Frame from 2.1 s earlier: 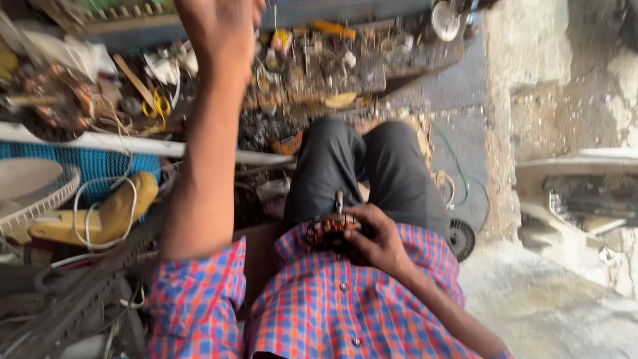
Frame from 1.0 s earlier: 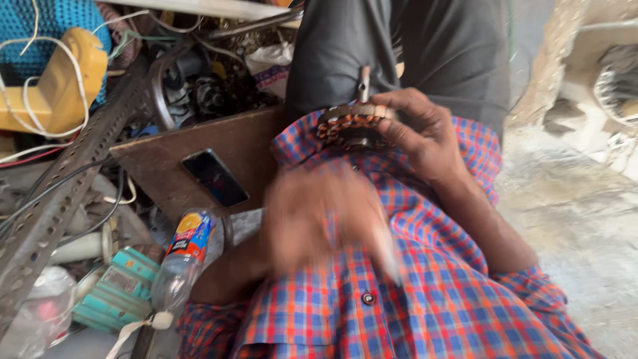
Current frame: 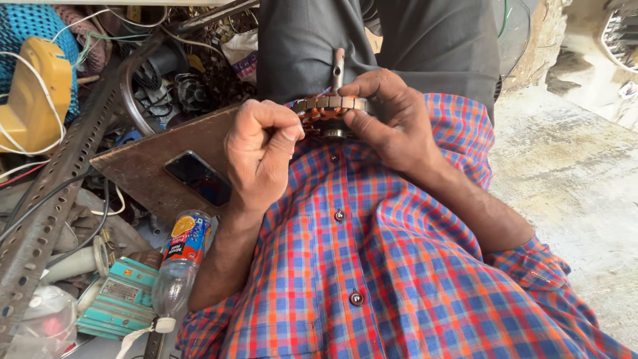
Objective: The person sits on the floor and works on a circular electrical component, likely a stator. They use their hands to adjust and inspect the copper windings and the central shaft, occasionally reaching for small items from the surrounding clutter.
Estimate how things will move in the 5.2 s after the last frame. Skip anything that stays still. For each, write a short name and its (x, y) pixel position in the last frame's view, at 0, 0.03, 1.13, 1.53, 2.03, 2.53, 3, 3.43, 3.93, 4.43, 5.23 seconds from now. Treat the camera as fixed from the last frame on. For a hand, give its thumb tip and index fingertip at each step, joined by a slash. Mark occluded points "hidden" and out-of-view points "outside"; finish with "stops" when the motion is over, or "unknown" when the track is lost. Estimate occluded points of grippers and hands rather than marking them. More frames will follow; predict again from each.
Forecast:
copper-wound stator with shaft: (334, 112) (335, 111) (332, 104) (332, 108) (331, 110) (332, 110) (331, 107) (332, 110) (325, 119) (325, 123) (328, 113)
small white insulation strip: (300, 129) (302, 127) (330, 105) (333, 112) (334, 110) (337, 108) (339, 106) (334, 108) hidden hidden hidden
left hand: (297, 121)/(293, 122) (298, 119)/(295, 118) (336, 116)/(334, 103) (323, 125)/(331, 117) (330, 120)/(335, 109) (344, 114)/(340, 105) (334, 105)/(327, 91) (324, 105)/(328, 95) (308, 127)/(311, 99) (321, 129)/(315, 114) (319, 117)/(325, 108)
right hand: (347, 116)/(344, 94) (346, 116)/(344, 94) (343, 116)/(341, 90) (343, 119)/(340, 96) (338, 121)/(340, 97) (339, 119)/(339, 95) (342, 111)/(342, 91) (341, 116)/(335, 90) (349, 135)/(346, 100) (336, 133)/(335, 115) (344, 122)/(338, 92)

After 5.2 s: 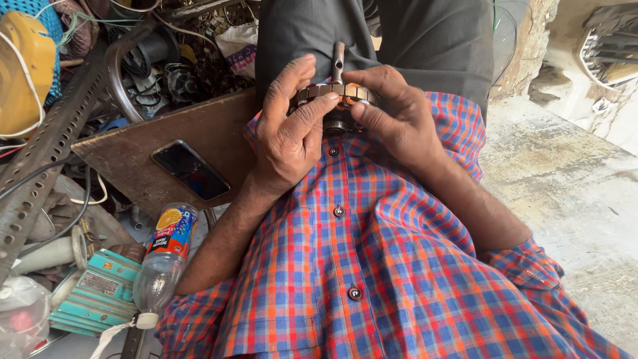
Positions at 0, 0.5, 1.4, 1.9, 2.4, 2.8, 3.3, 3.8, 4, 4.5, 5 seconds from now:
copper-wound stator with shaft: (336, 101) (339, 101) (336, 123) (332, 118) (340, 119) (339, 97) (341, 97) (345, 96) stops
small white insulation strip: hidden hidden hidden hidden hidden (310, 107) (326, 99) (324, 98) (324, 97) (323, 96) (348, 94)
left hand: (326, 105)/(335, 95) (324, 100)/(334, 106) outside outside unknown
right hand: (352, 111)/(348, 80) (344, 112)/(347, 93) (353, 124)/(348, 102) (351, 120)/(351, 91) (356, 119)/(356, 89) (360, 108)/(356, 79) (353, 106)/(351, 85) (353, 105)/(354, 84) stops

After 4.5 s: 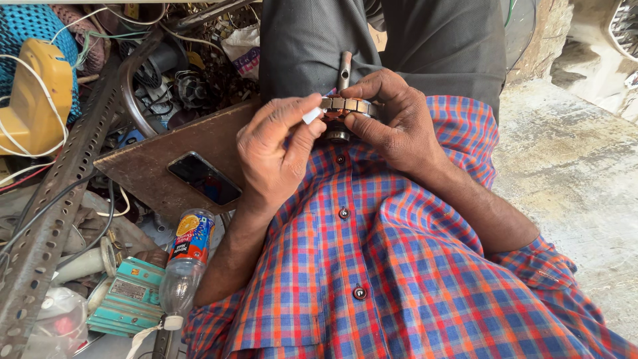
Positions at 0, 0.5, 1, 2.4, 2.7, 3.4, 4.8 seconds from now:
copper-wound stator with shaft: (340, 111) (341, 109) (342, 106) (341, 106) (339, 104) (339, 103) (324, 155)
small white insulation strip: (313, 116) (338, 112) (342, 111) hidden (343, 108) (342, 104) (321, 163)
left hand: (323, 120)/(319, 101) (337, 116)/(337, 109) (330, 116)/(339, 112) (351, 113)/(347, 105) (336, 110)/(328, 77) (338, 101)/(334, 85) (323, 165)/(320, 149)
right hand: (349, 119)/(348, 98) (349, 120)/(348, 97) (348, 117)/(348, 95) (348, 118)/(343, 95) (349, 119)/(348, 92) (346, 109)/(346, 91) (329, 175)/(329, 142)

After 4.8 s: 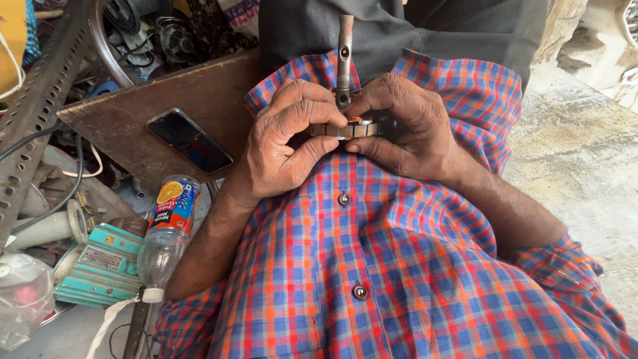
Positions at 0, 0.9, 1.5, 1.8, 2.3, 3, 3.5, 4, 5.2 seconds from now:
copper-wound stator with shaft: (344, 129) (344, 90) (353, 88) (355, 91) (344, 92) (367, 133) outside outside outside
small white insulation strip: (340, 138) (341, 105) (342, 81) (349, 88) hidden hidden hidden hidden hidden
left hand: (341, 140)/(341, 121) (352, 101)/(350, 78) (355, 100)/(354, 101) (339, 91)/(334, 76) (354, 86)/(355, 80) (351, 149)/(352, 112) outside outside outside
right hand: (348, 153)/(353, 113) (343, 104)/(346, 74) (345, 93)/(347, 60) (348, 98)/(352, 61) (342, 87)/(342, 59) (383, 154)/(382, 116) unknown

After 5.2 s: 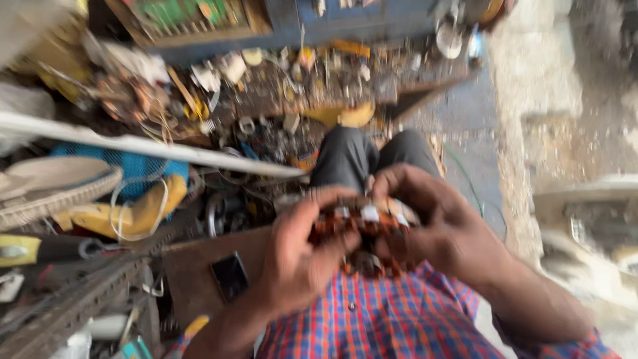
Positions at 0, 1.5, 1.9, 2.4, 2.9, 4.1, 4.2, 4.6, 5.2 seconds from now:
copper-wound stator with shaft: (363, 231) (349, 203) (348, 202) (347, 204) (345, 201) (343, 195) stops
small white insulation strip: hidden (341, 182) (342, 181) (342, 183) (307, 175) hidden hidden hidden hidden
left hand: (357, 237)/(360, 202) (347, 193)/(343, 188) (341, 190)/(342, 181) (340, 184)/(335, 176) (306, 177)/(307, 174) (339, 190)/(338, 188) (340, 190)/(338, 188) (333, 197)/(334, 189) (339, 204)/(345, 191)
right hand: (390, 244)/(381, 206) (348, 195)/(348, 188) (348, 195)/(348, 187) (348, 196)/(348, 186) (350, 195)/(351, 186) (344, 207)/(347, 190) stops

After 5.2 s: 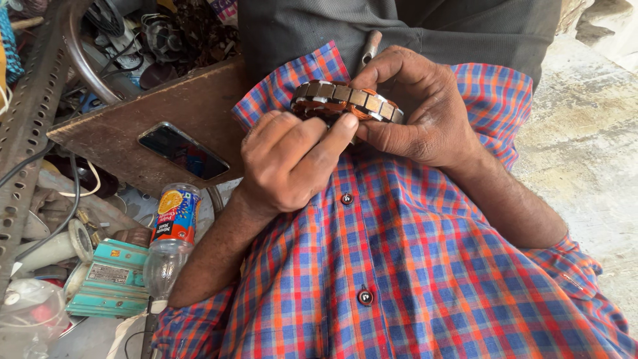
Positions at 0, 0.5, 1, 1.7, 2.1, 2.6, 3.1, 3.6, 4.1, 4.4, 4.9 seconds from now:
copper-wound stator with shaft: (348, 106) (379, 92) (359, 184) (352, 94) (350, 91) (347, 90) (350, 100) (359, 91) (354, 91) (359, 91) (350, 96)
left hand: (342, 130)/(357, 115) (259, 85)/(261, 79) (392, 39)/(396, 54) (272, 118)/(277, 101) (290, 142)/(283, 141) (314, 109)/(309, 105) (325, 74)/(324, 80) (343, 16)/(340, 16) (344, 107)/(351, 100) (343, 107)/(350, 104) (342, 124)/(353, 112)
right hand: (361, 135)/(366, 98) (420, 102)/(431, 43) (393, 185)/(391, 134) (355, 115)/(376, 77) (351, 113)/(373, 77) (354, 116)/(360, 65) (371, 119)/(360, 80) (366, 112)/(366, 72) (367, 118)/(366, 73) (364, 115)/(363, 75) (369, 115)/(362, 76)

